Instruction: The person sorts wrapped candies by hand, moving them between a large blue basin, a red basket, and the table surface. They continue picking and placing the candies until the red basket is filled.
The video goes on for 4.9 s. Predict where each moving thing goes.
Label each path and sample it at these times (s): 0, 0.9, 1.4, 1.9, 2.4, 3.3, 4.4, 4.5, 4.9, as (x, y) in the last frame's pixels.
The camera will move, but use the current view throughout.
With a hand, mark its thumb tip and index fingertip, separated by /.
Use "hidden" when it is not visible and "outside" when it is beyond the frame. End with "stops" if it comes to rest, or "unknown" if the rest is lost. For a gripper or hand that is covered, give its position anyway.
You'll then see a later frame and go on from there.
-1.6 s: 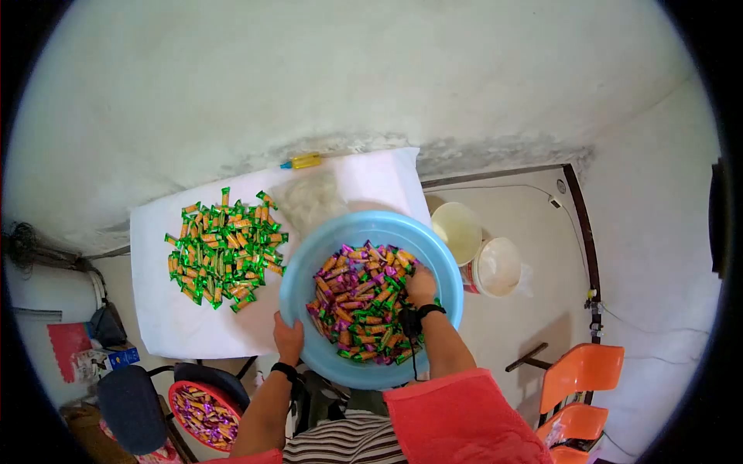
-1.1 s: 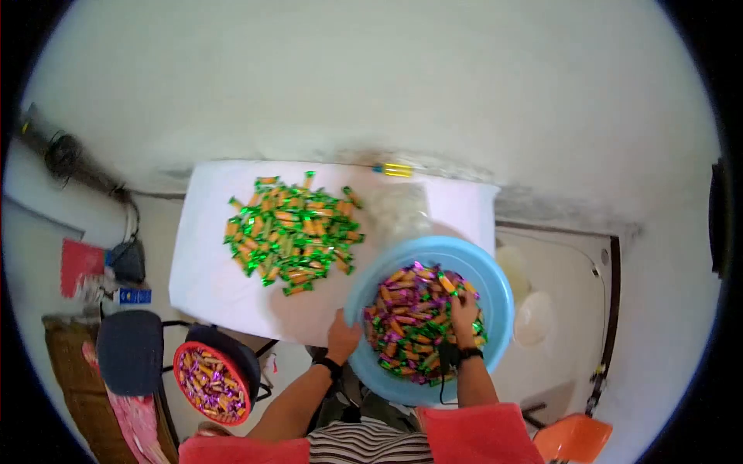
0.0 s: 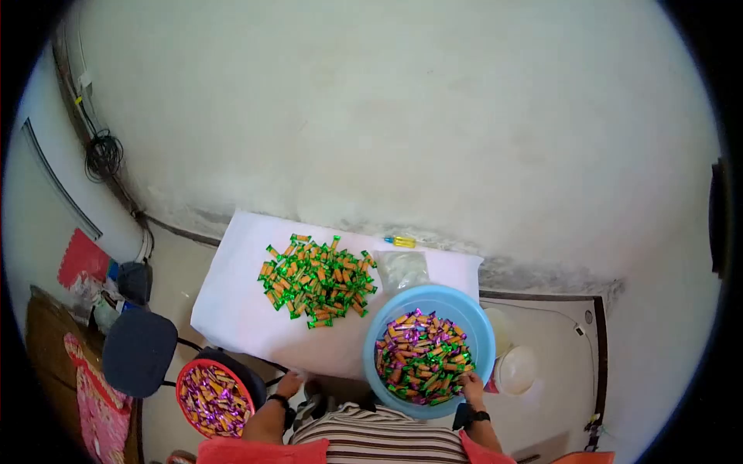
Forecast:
green-wrapped candy: hidden hidden hidden hidden (411, 359) (332, 313) hidden hidden hidden
green-wrapped candy: hidden hidden hidden hidden hidden hidden (387, 340) (369, 324) (338, 279)
left hand: (303, 377)/(302, 374) (319, 364)/(319, 358) (411, 384)/(415, 371) (433, 383)/(438, 376) (415, 359)/(414, 351) (335, 321)/(335, 319) (389, 345)/(388, 342) (371, 329)/(369, 324) (343, 291)/(337, 285)
right hand: (461, 373)/(460, 374) (460, 403)/(477, 397) (470, 387)/(476, 386) (471, 386)/(472, 387) (465, 390)/(466, 389) (479, 372)/(482, 370) (481, 358)/(483, 357) stops

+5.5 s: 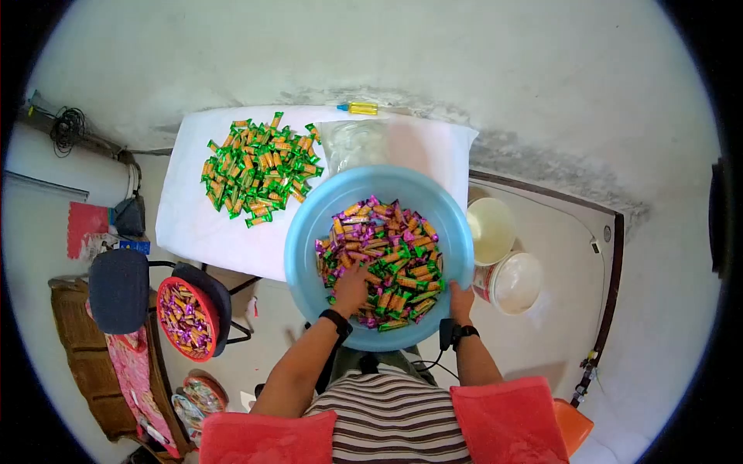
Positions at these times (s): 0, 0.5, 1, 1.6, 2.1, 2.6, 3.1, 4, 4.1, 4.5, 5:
green-wrapped candy: (371, 277) (355, 264) (261, 186) hidden hidden hidden hidden hidden hidden hidden hidden
green-wrapped candy: hidden hidden hidden hidden hidden (284, 228) (255, 185) hidden hidden hidden hidden
green-wrapped candy: hidden hidden hidden hidden hidden hidden hidden (394, 263) (387, 263) (284, 215) (233, 208)
left hand: (364, 278)/(367, 259) (343, 269)/(340, 259) (259, 196)/(260, 195) (353, 260)/(351, 247) (352, 268)/(351, 262) (277, 237)/(273, 229) (258, 187)/(255, 183) (388, 267)/(385, 254) (385, 266)/(381, 256) (283, 226)/(283, 219) (240, 215)/(238, 211)

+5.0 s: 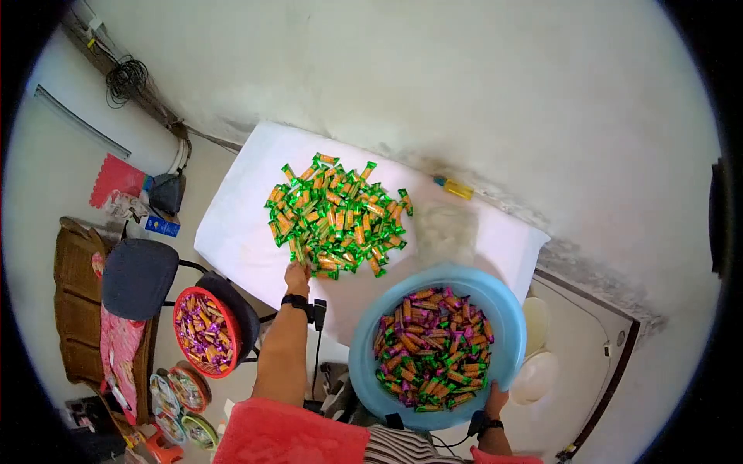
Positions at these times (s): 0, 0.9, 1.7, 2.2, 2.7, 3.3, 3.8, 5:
green-wrapped candy: hidden hidden hidden hidden hidden (367, 326) (301, 257) hidden
left hand: (302, 260)/(301, 253) (452, 377)/(461, 366) (310, 291)/(311, 287) (308, 278)/(300, 267) (417, 364)/(428, 354) (353, 326)/(355, 324) (299, 264)/(298, 261) (422, 350)/(423, 344)

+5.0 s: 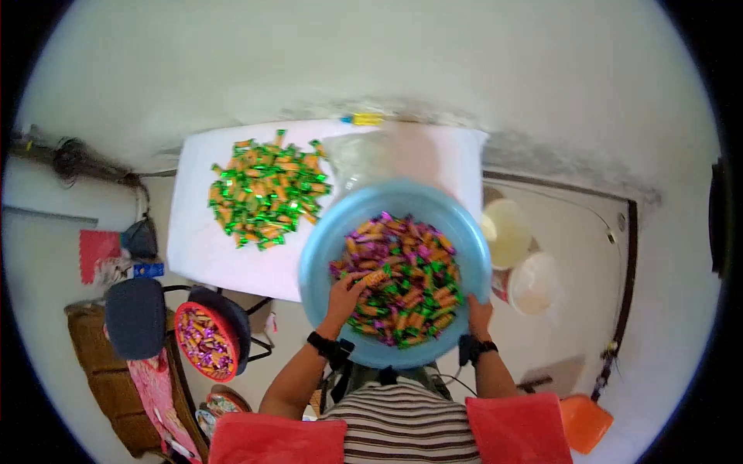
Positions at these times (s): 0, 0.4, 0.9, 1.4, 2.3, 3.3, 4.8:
green-wrapped candy: (373, 278) (260, 233) hidden hidden hidden hidden hidden
left hand: (363, 280)/(365, 273) (261, 240)/(259, 235) (287, 253)/(283, 244) (418, 274)/(418, 262) (250, 237)/(245, 235) (370, 299)/(368, 295) (354, 274)/(350, 252)

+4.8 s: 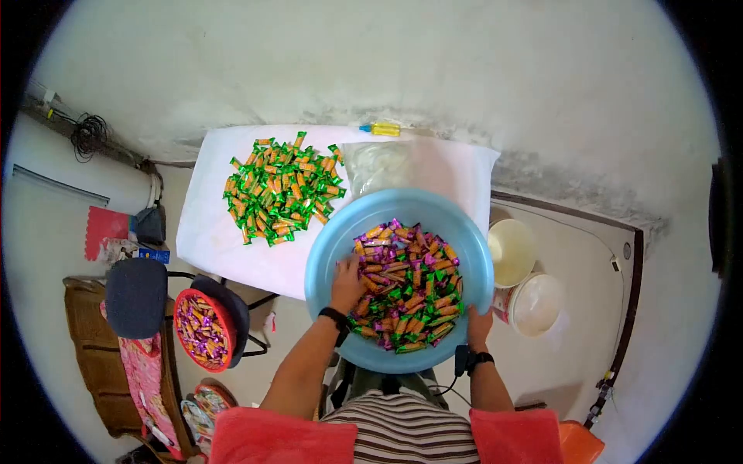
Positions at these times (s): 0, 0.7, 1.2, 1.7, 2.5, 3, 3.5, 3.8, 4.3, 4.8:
large blue basin: (399, 281) (401, 280) (422, 279) (452, 282) (418, 283) (418, 280) (419, 281) (423, 282) (416, 284) (411, 283)
red plastic basket: (203, 329) (203, 329) (203, 329) (211, 332) (207, 323) (207, 311) (210, 262) (208, 242) stops
purple-wrapped candy: hidden hidden hidden hidden hidden hidden (258, 256) (258, 256) (254, 255) (295, 274)
left hand: (359, 274)/(358, 253) (354, 266)/(352, 251) (214, 302)/(217, 301) (226, 359)/(231, 358) (229, 348)/(230, 347) (229, 346)/(229, 344) (237, 303)/(235, 299) (224, 280)/(225, 278) (264, 257)/(258, 251) (271, 280)/(260, 270)
right hand: (472, 303)/(480, 300) (471, 303)/(483, 298) (474, 304)/(496, 303) (480, 327)/(503, 316) (453, 335)/(483, 326) (455, 335)/(483, 325) (453, 336)/(482, 325) (455, 338)/(483, 327) (450, 332)/(479, 326) (447, 330)/(478, 327)

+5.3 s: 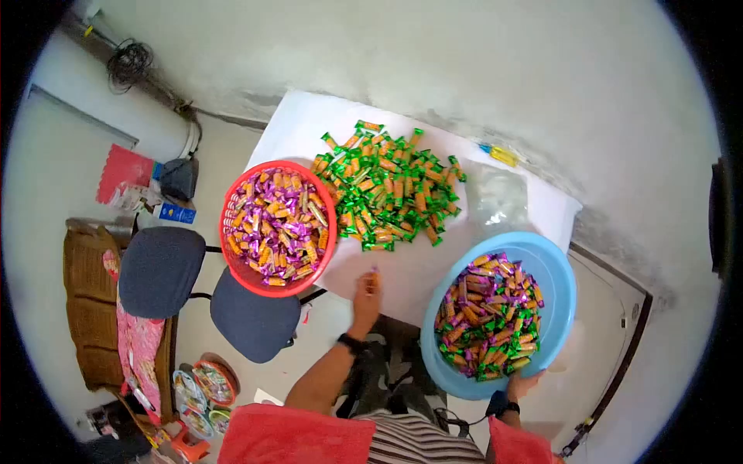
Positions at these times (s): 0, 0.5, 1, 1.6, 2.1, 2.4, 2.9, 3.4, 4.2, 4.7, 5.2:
purple-wrapped candy: hidden hidden (467, 296) (330, 300) (278, 271) hidden hidden hidden hidden hidden hidden
purple-wrapped candy: hidden hidden hidden hidden hidden hidden hidden hidden hidden (461, 292) (271, 282)
left hand: (378, 283)/(372, 273) (327, 257)/(315, 240) (475, 312)/(467, 296) (335, 298)/(324, 291) (290, 272)/(285, 263) (474, 311)/(480, 298) (478, 309)/(489, 297) (265, 283)/(258, 275) (457, 295)/(457, 290) (457, 296)/(463, 284) (261, 273)/(258, 271)
right hand: (520, 360)/(545, 366) (523, 368)/(549, 367) (542, 354)/(557, 350) stops

